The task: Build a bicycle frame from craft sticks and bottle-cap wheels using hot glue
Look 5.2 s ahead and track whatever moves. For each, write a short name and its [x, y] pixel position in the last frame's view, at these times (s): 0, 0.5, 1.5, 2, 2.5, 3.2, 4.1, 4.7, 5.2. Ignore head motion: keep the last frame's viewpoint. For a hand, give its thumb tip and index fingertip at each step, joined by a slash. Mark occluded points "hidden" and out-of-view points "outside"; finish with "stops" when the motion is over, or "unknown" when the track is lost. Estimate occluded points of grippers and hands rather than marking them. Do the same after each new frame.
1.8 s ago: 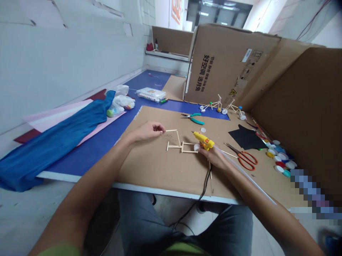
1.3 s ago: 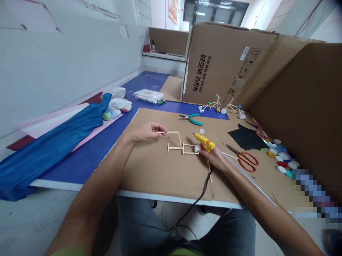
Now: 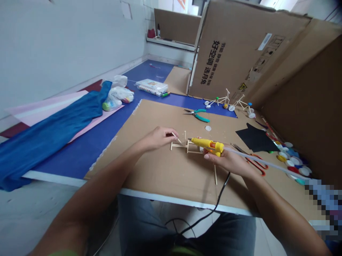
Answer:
yellow hot glue gun: [209, 146] [205, 151] [200, 153] [200, 154] [200, 154] [200, 154] [199, 141] [198, 132] [199, 134]
right hand: [205, 156]/[204, 155] [204, 161]/[205, 162] [198, 160]/[202, 162] stops

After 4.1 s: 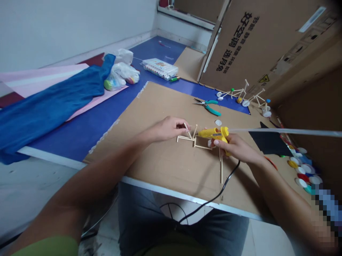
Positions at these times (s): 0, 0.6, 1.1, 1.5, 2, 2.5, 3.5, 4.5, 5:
yellow hot glue gun: [209, 137] [210, 127] [211, 128] [210, 129] [211, 129] [212, 129] [215, 142] [211, 148] [222, 130]
left hand: [188, 131]/[189, 132] [187, 130]/[189, 132] [186, 130]/[189, 131] [186, 130]/[189, 132] [186, 130]/[189, 132] [186, 131]/[189, 133] [187, 134]/[190, 137] stops

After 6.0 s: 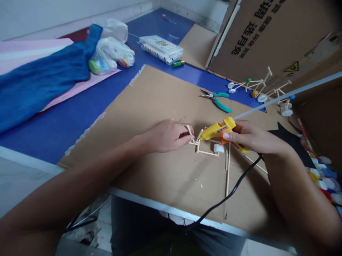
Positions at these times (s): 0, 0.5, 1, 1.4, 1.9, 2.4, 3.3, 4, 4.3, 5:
yellow hot glue gun: [220, 130] [218, 131] [217, 130] [218, 131] [225, 135] [219, 166] [210, 165] [208, 168] stops
right hand: [221, 135]/[212, 135] [220, 136]/[215, 137] [218, 134]/[215, 136] [220, 134]/[217, 136] [228, 140]/[224, 140] [215, 180]/[219, 165] [205, 174]/[212, 162] [205, 174]/[209, 164] [208, 172]/[210, 164] [210, 173]/[209, 164]

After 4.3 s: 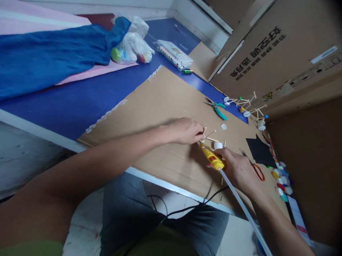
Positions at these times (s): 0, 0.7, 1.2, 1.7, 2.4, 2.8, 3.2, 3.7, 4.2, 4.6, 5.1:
yellow hot glue gun: [213, 159] [213, 159] [213, 158] [227, 149] [227, 146] stops
right hand: [212, 162]/[214, 156] [214, 163]/[213, 156] [212, 164]/[216, 157] [223, 158]/[228, 154] [225, 153]/[220, 148] [224, 153]/[218, 148] stops

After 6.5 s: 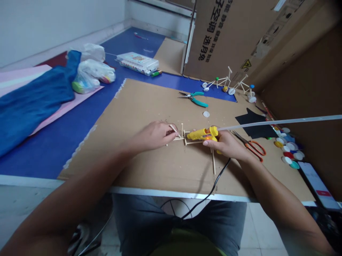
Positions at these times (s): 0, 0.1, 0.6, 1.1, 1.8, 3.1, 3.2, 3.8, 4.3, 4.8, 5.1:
yellow hot glue gun: [204, 134] [204, 134] [201, 132] [206, 135] [168, 162] [166, 167] [166, 167] [151, 157] [151, 160] stops
right hand: [202, 143]/[198, 138] [202, 143]/[199, 138] [200, 139]/[199, 138] [204, 143]/[204, 142] [171, 166]/[171, 158] [183, 188]/[177, 171] [182, 188]/[176, 174] [166, 166]/[164, 157] [181, 130]/[180, 126] [185, 128]/[183, 129] [186, 128]/[185, 129]

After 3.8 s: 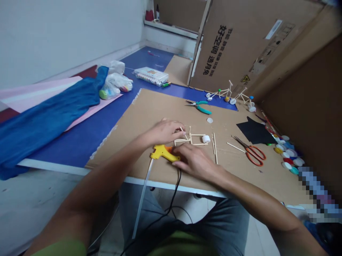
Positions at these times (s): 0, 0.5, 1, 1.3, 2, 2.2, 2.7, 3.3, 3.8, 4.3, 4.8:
right hand: [175, 161]/[174, 153] [189, 131]/[188, 128] [192, 130]/[190, 131] [193, 129]/[192, 131] [193, 129]/[193, 131] [193, 130]/[192, 130] [192, 130]/[190, 131] [192, 130]/[191, 132] [192, 130]/[192, 132] [191, 130]/[191, 131] [190, 133]/[191, 133]

